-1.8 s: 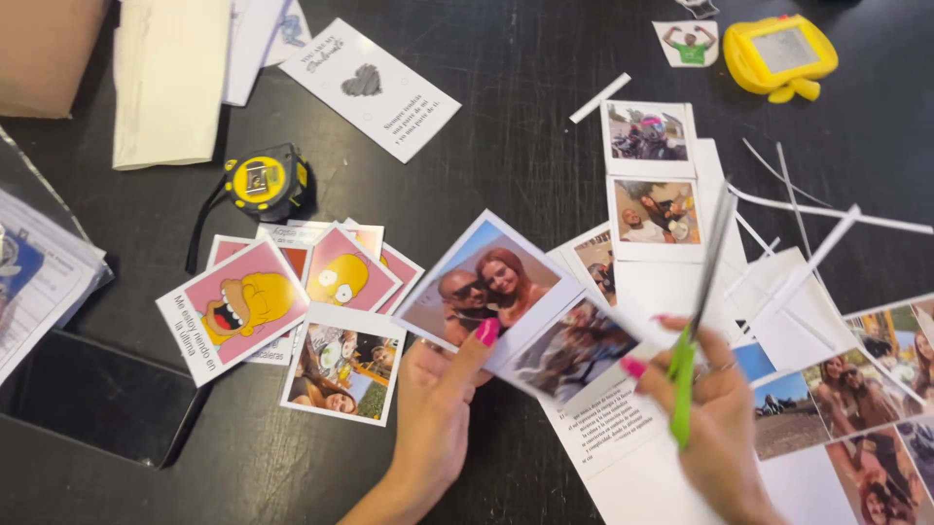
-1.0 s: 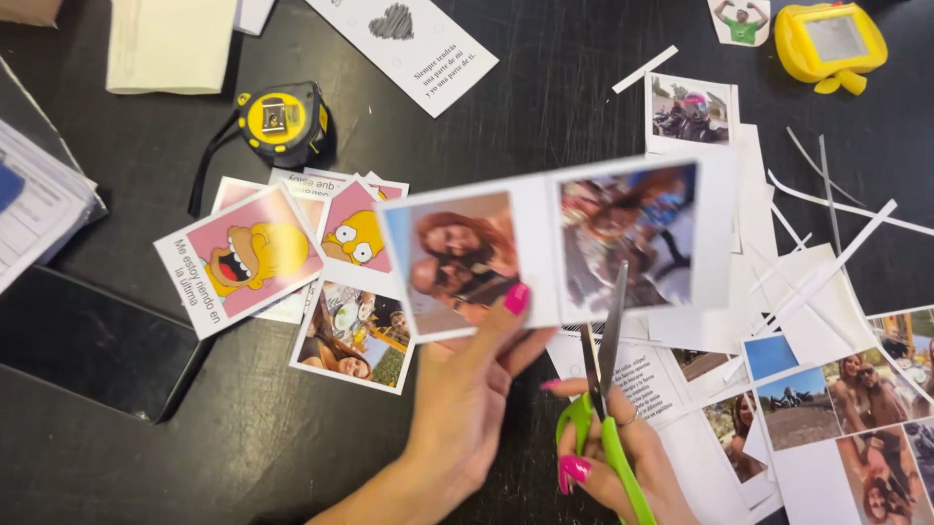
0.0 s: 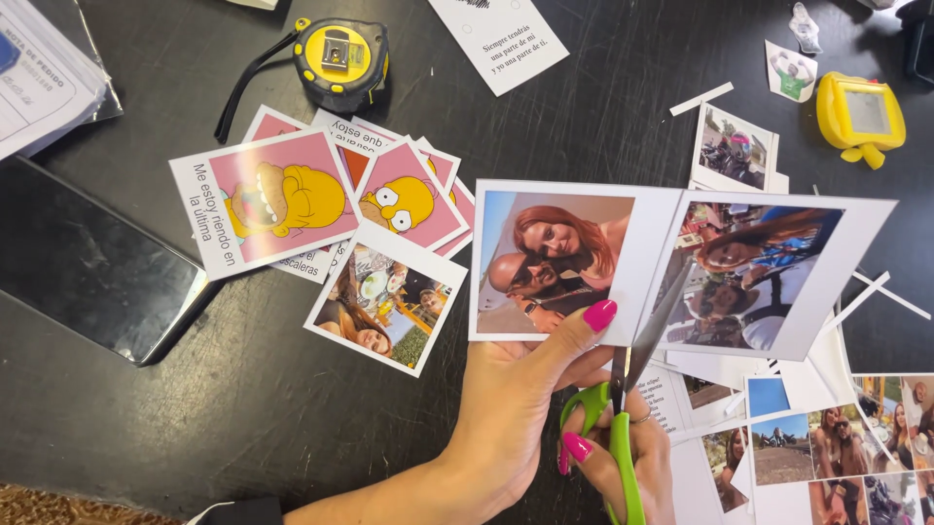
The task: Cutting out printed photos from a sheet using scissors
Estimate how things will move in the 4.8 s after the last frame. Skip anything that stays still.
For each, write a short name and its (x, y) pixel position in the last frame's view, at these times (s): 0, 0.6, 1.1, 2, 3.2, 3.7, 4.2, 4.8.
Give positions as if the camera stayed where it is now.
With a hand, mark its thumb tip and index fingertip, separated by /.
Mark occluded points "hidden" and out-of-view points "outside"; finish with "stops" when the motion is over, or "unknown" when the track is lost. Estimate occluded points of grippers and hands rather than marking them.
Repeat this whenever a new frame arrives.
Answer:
green-handled scissors: (619, 400) (622, 399) (620, 399) (620, 397) (645, 395) (645, 394) (629, 377) (884, 383)
couple selfie photo: (562, 262) (566, 263) (570, 266) (574, 268) (599, 296) (598, 298) (578, 289) (334, 194)
group selfie photo: (759, 277) (757, 277) (755, 279) (742, 275) (765, 314) (753, 310) (702, 291) (632, 300)
left hand: (605, 315)/(596, 293) (610, 317)/(596, 309) (618, 320)/(593, 304) (619, 321)/(602, 290) (636, 348)/(621, 343) (636, 352)/(620, 318) (622, 340)/(595, 303) (378, 287)/(379, 249)
right hand: (569, 440)/(572, 415) (570, 432)/(579, 389) (567, 424)/(576, 397) (569, 420)/(574, 405) (589, 416)/(589, 384) (591, 416)/(590, 388) (581, 409)/(580, 389) (824, 427)/(803, 382)

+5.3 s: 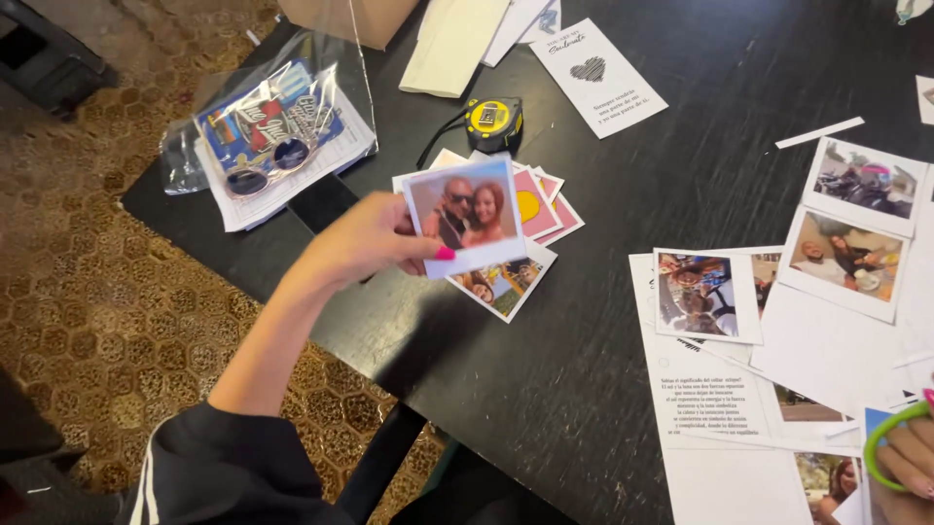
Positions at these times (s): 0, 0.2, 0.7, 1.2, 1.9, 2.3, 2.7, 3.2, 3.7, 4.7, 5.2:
green-handled scissors: outside outside outside outside outside outside outside outside outside (899, 407) (745, 353)
couple selfie photo: (466, 216) (421, 159) (460, 259) stops
group selfie photo: (703, 295) (703, 295) (703, 295) (709, 301) (495, 279) stops
strip with motorcycle and dining photos: (855, 222) (855, 222) (855, 222) (855, 222) (855, 222) (868, 221) (755, 42) (648, 174) (670, 233) (530, 125) (600, 187)
blank white end of photo strip: (825, 350) (825, 350) (825, 350) (825, 350) (825, 350) (804, 355) (901, 243) (833, 320) outside (803, 95) (933, 222)
left hand: (442, 252)/(445, 233) (402, 220)/(400, 197) (515, 231)/(494, 202) (682, 294)/(671, 248) (825, 180)/(784, 156) (877, 192)/(848, 182) (726, 62)/(717, 66) (613, 197)/(603, 166) (602, 244)/(607, 222) (688, 143)/(667, 121) (769, 220)/(757, 207)

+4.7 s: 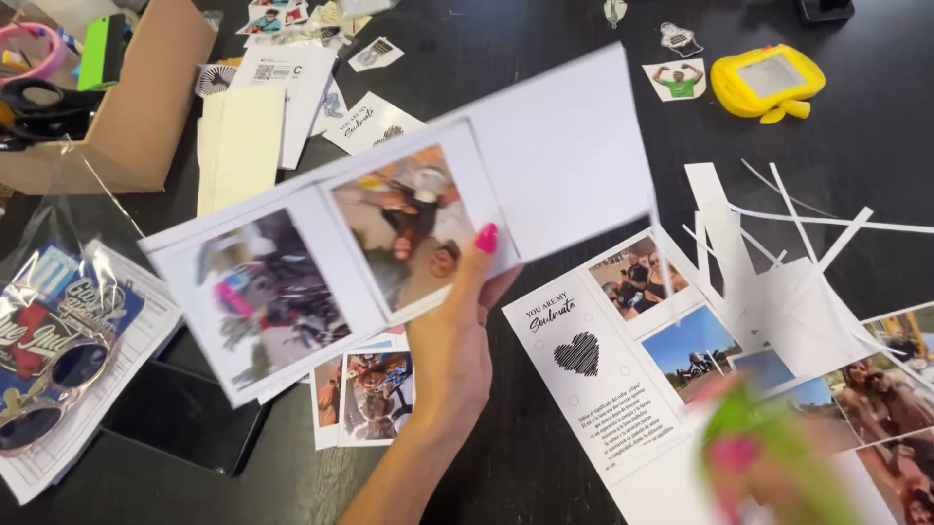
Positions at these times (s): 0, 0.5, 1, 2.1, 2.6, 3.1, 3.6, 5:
green-handled scissors: (759, 401) (631, 390) (640, 392) (647, 383) (648, 379) (655, 377) (673, 377) (660, 368)
strip with motorcycle and dining photos: (336, 262) (439, 287) (446, 292) (464, 287) (467, 287) (481, 295) (511, 308) (512, 307)
blank white end of photo strip: (566, 153) (707, 221) (720, 227) (731, 223) (735, 224) (745, 243) (758, 269) (725, 267)
left hand: (490, 241)/(467, 208) (590, 292)/(577, 265) (598, 296)/(586, 267) (602, 293)/(595, 273) (607, 293)/(594, 270) (620, 302)/(609, 275) (637, 313)/(625, 283) (633, 322)/(613, 283)
right hand: (746, 406)/(682, 397) (598, 438)/(590, 381) (606, 437)/(602, 382) (610, 417)/(607, 389) (610, 412)/(611, 391) (619, 406)/(620, 386) (618, 392)/(618, 368) (620, 392)/(616, 378)

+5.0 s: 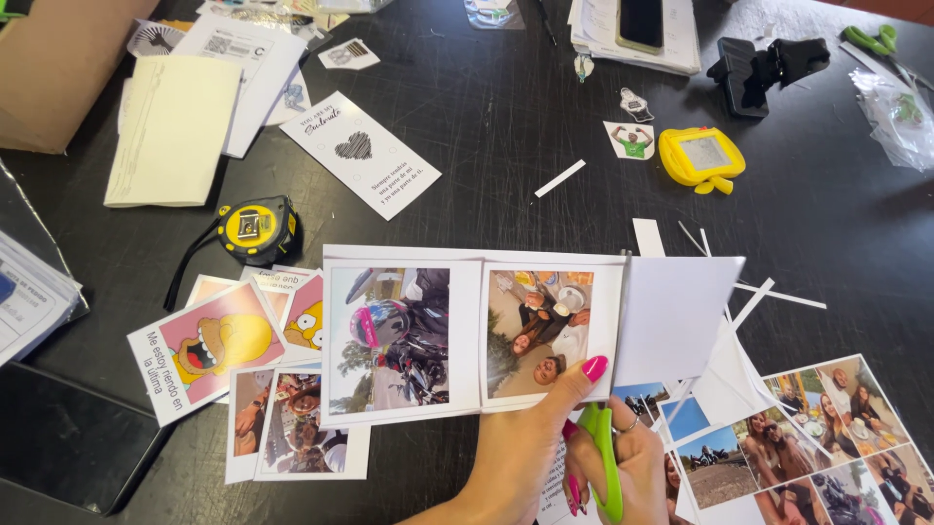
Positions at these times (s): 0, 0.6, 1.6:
green-handled scissors: (603, 405) (595, 394) (556, 442)
strip with motorcycle and dining photos: (476, 335) (395, 314) (407, 266)
blank white end of photo strip: (674, 318) (547, 339) (547, 339)
left hand: (595, 364)/(573, 321) (488, 399)/(482, 361) (430, 361)/(397, 316)
right hand: (564, 427)/(561, 412) (557, 426)/(547, 389) (533, 501)/(523, 439)

